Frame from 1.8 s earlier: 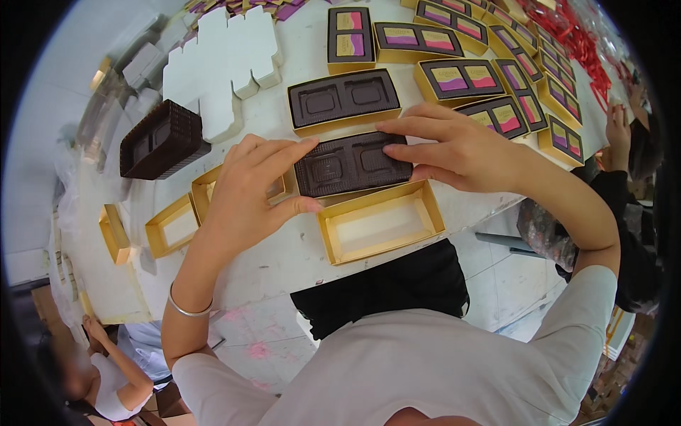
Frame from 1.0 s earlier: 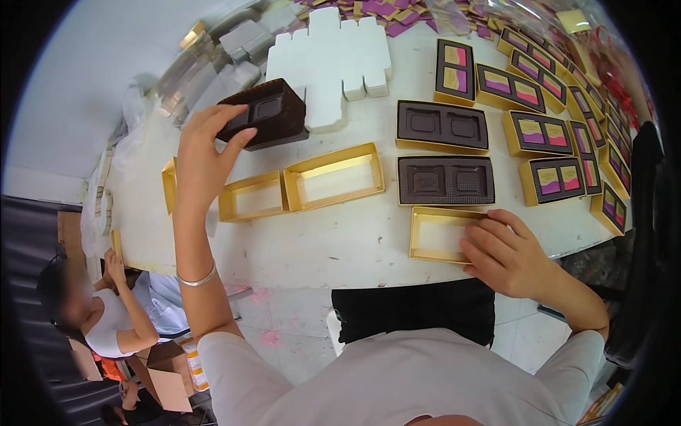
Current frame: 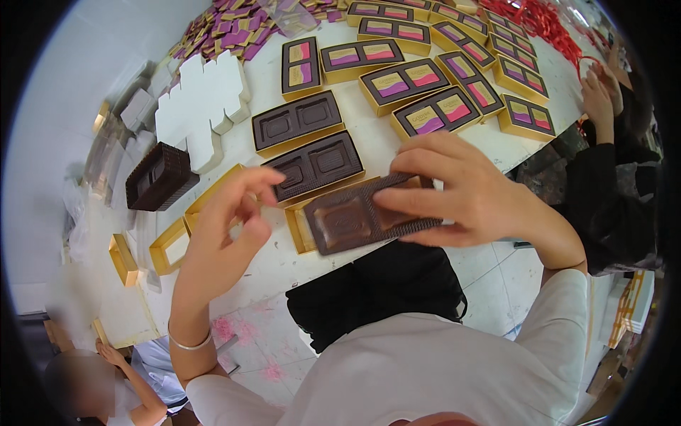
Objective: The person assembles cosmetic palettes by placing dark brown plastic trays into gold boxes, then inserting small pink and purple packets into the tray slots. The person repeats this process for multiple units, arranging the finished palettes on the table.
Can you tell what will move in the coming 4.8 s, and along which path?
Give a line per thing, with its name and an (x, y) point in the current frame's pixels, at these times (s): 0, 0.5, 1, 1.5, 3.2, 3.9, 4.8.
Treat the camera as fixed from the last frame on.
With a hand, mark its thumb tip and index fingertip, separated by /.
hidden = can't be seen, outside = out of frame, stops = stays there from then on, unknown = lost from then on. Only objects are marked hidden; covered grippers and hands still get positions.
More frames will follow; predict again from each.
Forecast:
gold box: (332, 217) (341, 221) (339, 221) (338, 224) (316, 223) stops
dark brown plastic tray: (372, 212) (344, 218) (341, 218) (335, 221) (314, 224) stops
dark brown plastic tray: hidden hidden hidden hidden (139, 217) (231, 242) (224, 200)
left hand: (286, 234)/(282, 186) (316, 252)/(291, 191) (325, 260)/(304, 199) (329, 254)/(324, 210) (114, 226)/(133, 199) (219, 272)/(206, 224) (206, 252)/(186, 212)
right hand: (414, 230)/(392, 202) (396, 246)/(371, 216) (405, 220)/(392, 208) (397, 273)/(374, 211) (151, 185)/(118, 221) (256, 218)/(238, 206) (268, 208)/(214, 195)

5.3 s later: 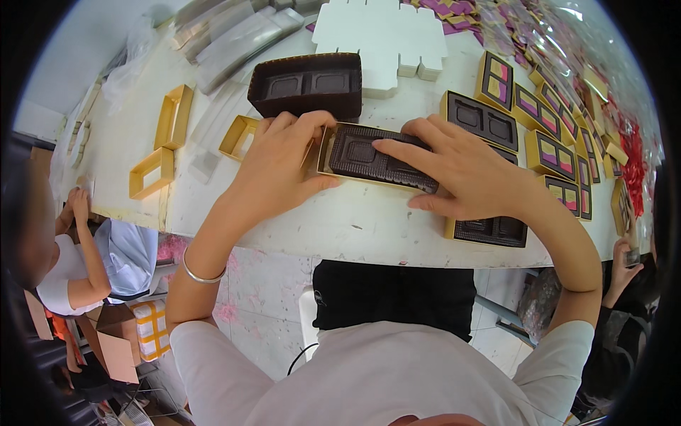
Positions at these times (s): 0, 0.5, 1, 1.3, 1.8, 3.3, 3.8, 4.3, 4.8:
gold box: (375, 158) (373, 168) (397, 120) stops
dark brown plastic tray: (383, 157) (373, 166) (398, 118) stops
gold box: (245, 140) (245, 140) (245, 140) (256, 159) (257, 153) (373, 192) (372, 189) (402, 172) (402, 172)
dark brown plastic tray: hidden hidden hidden (303, 82) (295, 76) (373, 190) (373, 187) (404, 169) (404, 169)
left hand: (332, 185)/(336, 114) (332, 200)/(345, 135) (311, 206)/(307, 127) (250, 199)/(244, 151) (245, 188)/(236, 136) (344, 229)/(348, 160) (349, 224)/(344, 159) (422, 238)/(428, 164) unknown
right hand: (421, 191)/(384, 147) (425, 177)/(406, 157) (391, 172)/(402, 144) (345, 114)/(344, 109) (333, 86)/(341, 82) (436, 202)/(423, 187) (410, 252)/(415, 196) (469, 207)/(483, 156) (507, 157)/(509, 122)

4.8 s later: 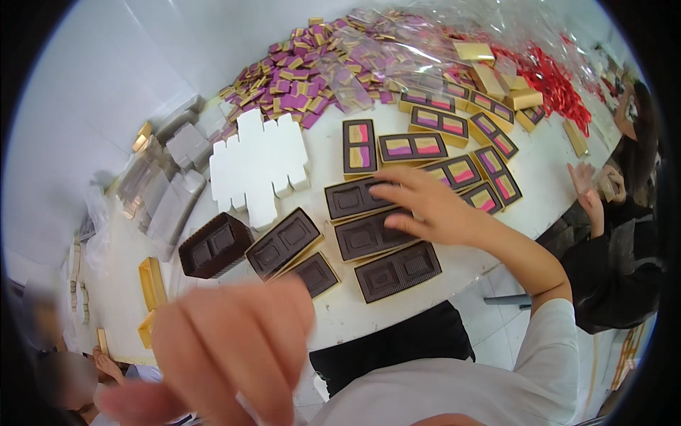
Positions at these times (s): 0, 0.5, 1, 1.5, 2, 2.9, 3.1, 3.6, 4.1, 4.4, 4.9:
purple and gold packet: hidden hidden (357, 134) (367, 190) (367, 192) (357, 203) stops
purple and gold packet: hidden hidden hidden hidden hidden hidden hidden (330, 157) (348, 167) (366, 245) (366, 241)
left hand: (129, 411)/(266, 418) (52, 315)/(134, 373) (316, 176)/(308, 149) (368, 187)/(362, 151) (338, 191)/(339, 161) (342, 224)/(343, 188) (354, 239)/(350, 182) (355, 255)/(359, 189) (353, 256)/(357, 191) (346, 259)/(360, 189) (343, 261)/(360, 191)
right hand: (390, 221)/(380, 189) (333, 112)/(323, 109) (358, 120)/(351, 112) (391, 214)/(392, 195) (371, 211)/(365, 195) (338, 113)/(342, 110) (342, 102)/(343, 100) (355, 145)/(353, 135) (363, 183)/(347, 165) (380, 257)/(367, 244) (361, 214)/(359, 211)

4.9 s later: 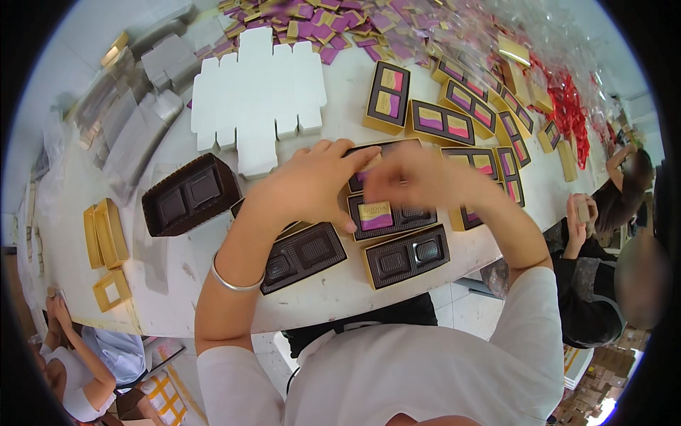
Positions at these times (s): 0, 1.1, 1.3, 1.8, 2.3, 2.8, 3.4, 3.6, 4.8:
purple and gold packet: hidden hidden hidden hidden (351, 34) (308, 152) (268, 202) (269, 213) (268, 212)
left hand: (341, 229)/(374, 152) (343, 223)/(376, 146) (342, 222)/(376, 148) (349, 211)/(365, 129) (293, 116)/(286, 49) (305, 159)/(300, 152) (288, 256)/(260, 227) (292, 258)/(265, 229) (294, 292)/(267, 255)
right hand: (375, 181)/(371, 176) (406, 266)/(403, 251) (400, 278)/(400, 266) (404, 106)/(405, 99) (353, 40)/(349, 26) (315, 131)/(299, 117) (299, 203)/(263, 185) (297, 209)/(264, 199) (354, 39)/(355, 30)

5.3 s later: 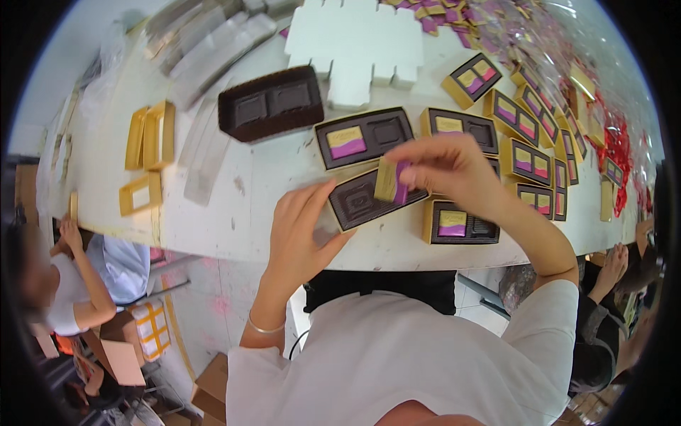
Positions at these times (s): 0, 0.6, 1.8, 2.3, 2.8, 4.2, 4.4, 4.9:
purple and gold packet: (393, 181) (351, 207) (361, 196) stops
bunch of pink and gold packets: hidden hidden hidden hidden (561, 53) (421, 106) (425, 115) (435, 147)
pink and gold packet: hidden hidden hidden hidden hidden (440, 96) (457, 95) (469, 132)
left hand: (344, 229)/(333, 182) (344, 229)/(330, 183) (291, 220)/(271, 197) (284, 229)/(267, 209) (299, 219)/(285, 208) (430, 65)/(448, 81) (445, 83)/(458, 99) (469, 122)/(462, 132)
right hand: (402, 170)/(389, 155) (360, 208)/(353, 206) (542, 71)/(544, 53) (522, 55)/(531, 34) (554, 52)/(555, 53) (463, 121)/(452, 92) (473, 106)/(466, 92) (475, 160)/(488, 117)

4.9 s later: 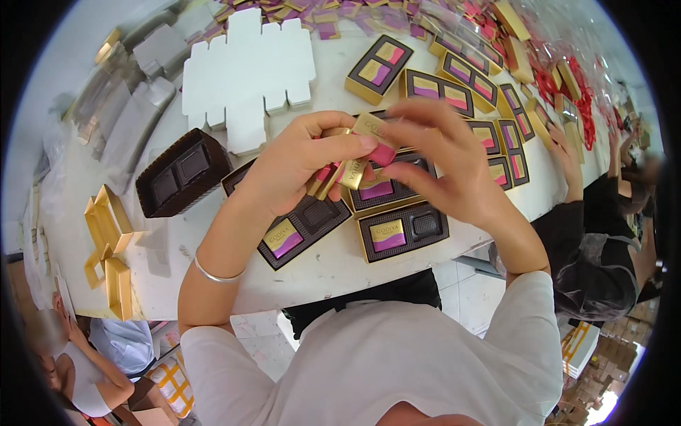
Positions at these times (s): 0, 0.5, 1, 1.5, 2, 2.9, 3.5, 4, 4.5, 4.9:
bunch of pink and gold packets: (338, 170) (313, 148) (335, 156) (342, 173) (291, 141) hidden hidden (348, 181) (365, 198) (372, 217)
pink and gold packet: (375, 140) (395, 130) (397, 129) stops
pink and gold packet: (355, 170) (329, 149) (357, 145) (417, 231) (417, 231) (439, 190) (410, 175) (417, 173) hidden hidden
pink and gold packet: hidden hidden hidden hidden hidden hidden hidden (355, 161) (387, 198) (425, 199)
left hand: (366, 131)/(369, 140) (344, 117)/(354, 116) (341, 103)/(361, 109) (363, 144)/(371, 129) (298, 102)/(319, 92) (366, 225)/(385, 194) (362, 223)/(378, 195) (390, 167)/(395, 159) (392, 153)/(410, 163) (412, 204)/(404, 205)
right hand: (389, 168)/(386, 118) (409, 139)/(401, 130) (386, 159)/(387, 131) (405, 151)/(407, 131) (462, 273)/(463, 269) (442, 192)/(440, 180) (405, 174)/(411, 169) (431, 162)/(428, 154) (405, 222)/(404, 194) (439, 197)/(431, 175)

